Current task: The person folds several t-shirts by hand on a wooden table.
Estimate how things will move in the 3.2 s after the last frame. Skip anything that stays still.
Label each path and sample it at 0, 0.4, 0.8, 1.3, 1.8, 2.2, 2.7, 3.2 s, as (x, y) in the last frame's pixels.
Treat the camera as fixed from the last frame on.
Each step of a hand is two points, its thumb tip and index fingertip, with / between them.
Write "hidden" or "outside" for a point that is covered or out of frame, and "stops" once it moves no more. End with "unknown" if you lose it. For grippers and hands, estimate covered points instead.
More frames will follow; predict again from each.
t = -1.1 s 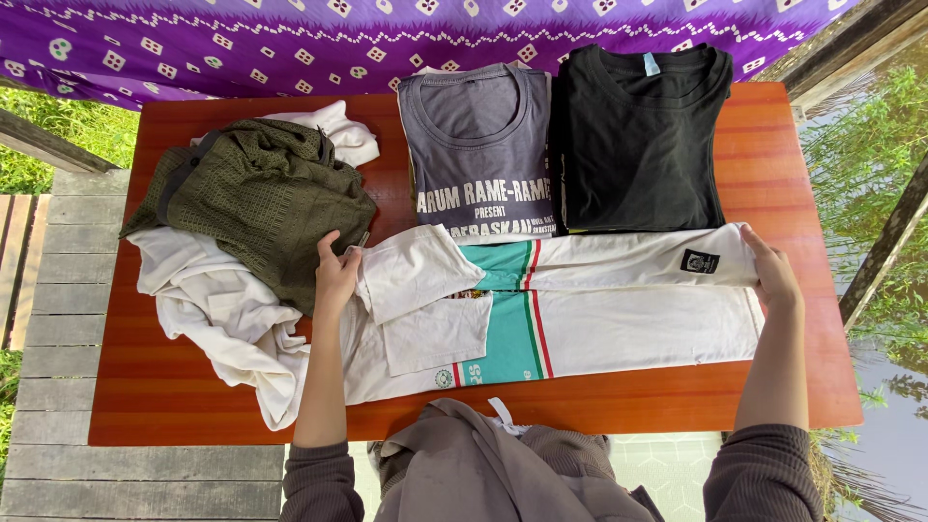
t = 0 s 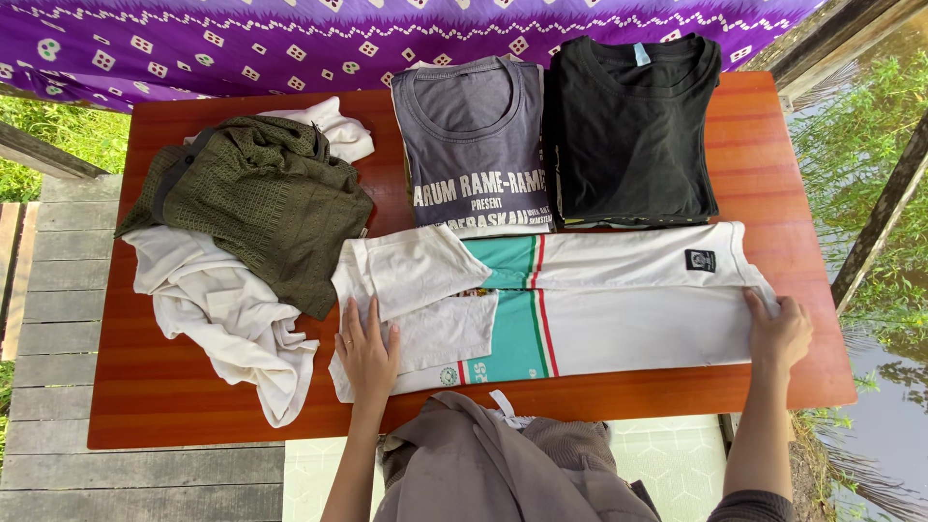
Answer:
left hand: (396, 327)/(372, 301) (399, 330)/(377, 303) (399, 330)/(377, 304) (397, 330)/(375, 303) (397, 308)/(378, 287) (399, 279)/(381, 268) (394, 301)/(390, 300) (434, 357)/(429, 353)
right hand: (743, 289)/(772, 304) (751, 274)/(765, 283) (752, 269)/(769, 263) (753, 224)/(770, 230) (520, 264)/(525, 252) (461, 273)/(472, 246) (480, 301)/(478, 288) (487, 368)/(481, 336)

